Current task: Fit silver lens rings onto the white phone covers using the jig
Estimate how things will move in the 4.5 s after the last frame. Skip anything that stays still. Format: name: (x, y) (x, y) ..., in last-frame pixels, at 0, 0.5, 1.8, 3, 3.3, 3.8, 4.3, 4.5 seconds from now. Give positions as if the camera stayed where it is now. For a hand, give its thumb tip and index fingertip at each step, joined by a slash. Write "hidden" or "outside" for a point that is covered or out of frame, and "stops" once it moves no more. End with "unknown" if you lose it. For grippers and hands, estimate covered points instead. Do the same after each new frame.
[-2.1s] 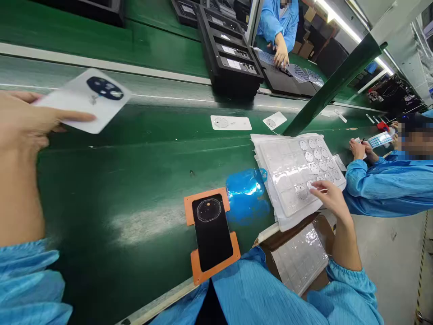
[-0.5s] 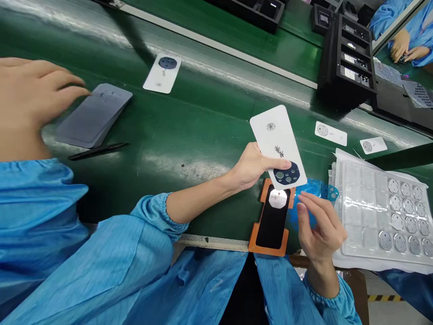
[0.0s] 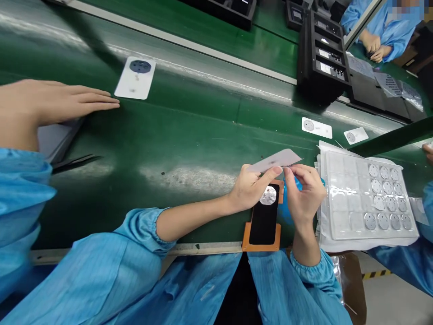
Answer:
white phone cover: (276, 162) (287, 165) (261, 217) (265, 218) (265, 215) (282, 215) (316, 204) (317, 204)
left hand: (281, 168)/(283, 175) (286, 173)/(291, 166) (257, 211)/(276, 206) (256, 214)/(264, 204) (252, 224)/(262, 210) (261, 213)/(273, 188) (304, 210)/(310, 211) (301, 203)/(304, 205)
right hand: (289, 169)/(287, 171) (290, 170)/(288, 172) (306, 205)/(307, 209) (278, 214)/(269, 194) (278, 225)/(271, 204) (290, 223)/(282, 209) (316, 204)/(298, 194) (318, 205)/(305, 193)

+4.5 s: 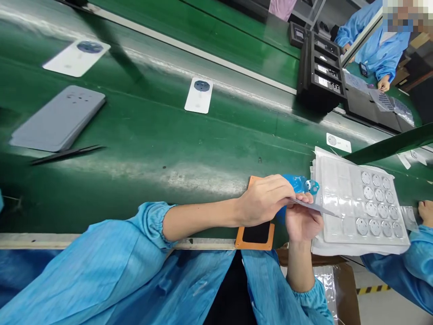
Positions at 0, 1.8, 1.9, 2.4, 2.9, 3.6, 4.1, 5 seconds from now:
white phone cover: (311, 207) (352, 146) (352, 146) (352, 146) (352, 146) (352, 146) (352, 146) hidden
white phone cover: (199, 95) hidden (238, 165) (262, 136) (255, 138) (270, 159) (277, 168) (246, 158)
silver lens ring: hidden (365, 229) (363, 226) (264, 195) stops
right hand: (312, 206)/(299, 194) (360, 232)/(368, 226) (365, 227)/(369, 221) (266, 203)/(259, 193) (271, 202)/(263, 194) (284, 166)/(282, 168) (287, 168)/(283, 169) (302, 200)/(304, 205)

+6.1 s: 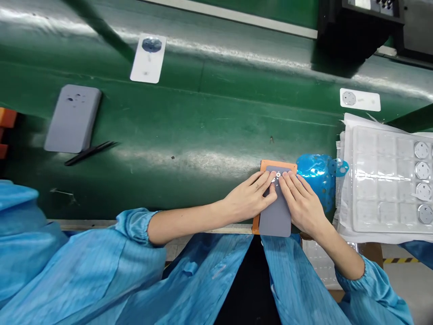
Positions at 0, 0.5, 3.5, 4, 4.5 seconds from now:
white phone cover: (276, 201) (276, 201) (400, 104) stops
white phone cover: (148, 59) (148, 59) hidden (243, 77) (262, 104)
silver lens ring: (425, 213) hidden outside (280, 178) (275, 179)
right hand: (288, 198)/(278, 177) (290, 209)/(282, 186) (428, 219)/(430, 207) (283, 186)/(275, 180) (278, 189)/(273, 182)

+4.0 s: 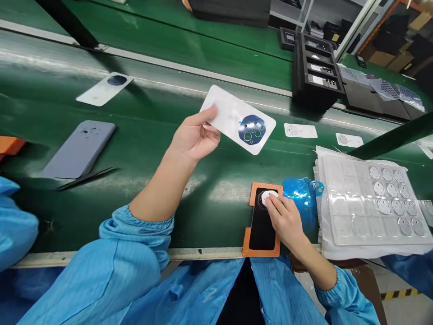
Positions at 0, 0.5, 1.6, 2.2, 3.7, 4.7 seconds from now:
white phone cover: (238, 119) (252, 139) (277, 166) (290, 187) (271, 222) (267, 224)
left hand: (212, 108)/(220, 103) (249, 142)/(249, 139) (275, 173)/(286, 175) (277, 195)/(285, 172) (260, 214)/(271, 209) (257, 214)/(263, 206)
right hand: (272, 205)/(264, 199) (268, 208)/(263, 201) (279, 176)/(280, 178) (281, 182)/(280, 177) (285, 215)/(273, 204) (278, 218)/(267, 198)

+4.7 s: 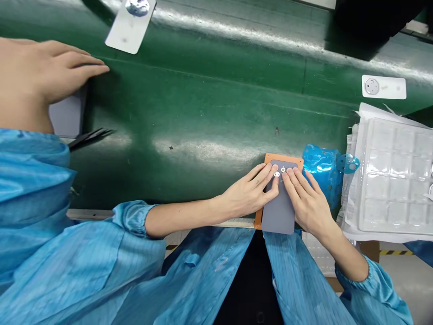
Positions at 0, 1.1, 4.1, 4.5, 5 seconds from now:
white phone cover: (279, 197) (331, 178) outside stops
white phone cover: (131, 23) hidden hidden (271, 91) (270, 84)
silver lens ring: hidden hidden outside (344, 170) (281, 175)
left hand: (270, 190)/(277, 182) (321, 194)/(321, 187) unknown
right hand: (294, 195)/(282, 174) (350, 186)/(339, 179) (427, 174)/outside (351, 179)/(358, 163) (284, 188)/(272, 179)

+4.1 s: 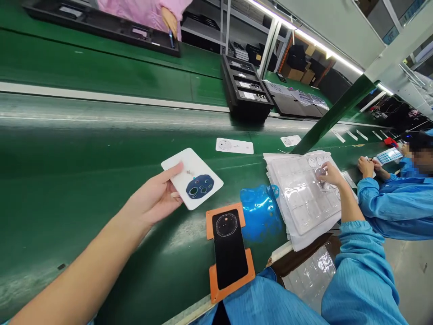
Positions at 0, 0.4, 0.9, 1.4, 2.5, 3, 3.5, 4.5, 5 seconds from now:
white phone cover: hidden (182, 170) (178, 167) (187, 179) (214, 187) (202, 230) (232, 247) stops
silver lens ring: (321, 173) (265, 196) (224, 225) (225, 224) (225, 224) (225, 224) hidden hidden hidden
right hand: (316, 176)/(320, 169) (270, 201)/(269, 188) (232, 236)/(216, 234) (232, 211)/(222, 211) (249, 186)/(248, 187) (268, 212)/(267, 213) (247, 234)/(231, 228) (248, 250)/(230, 231) (249, 251)/(231, 233)

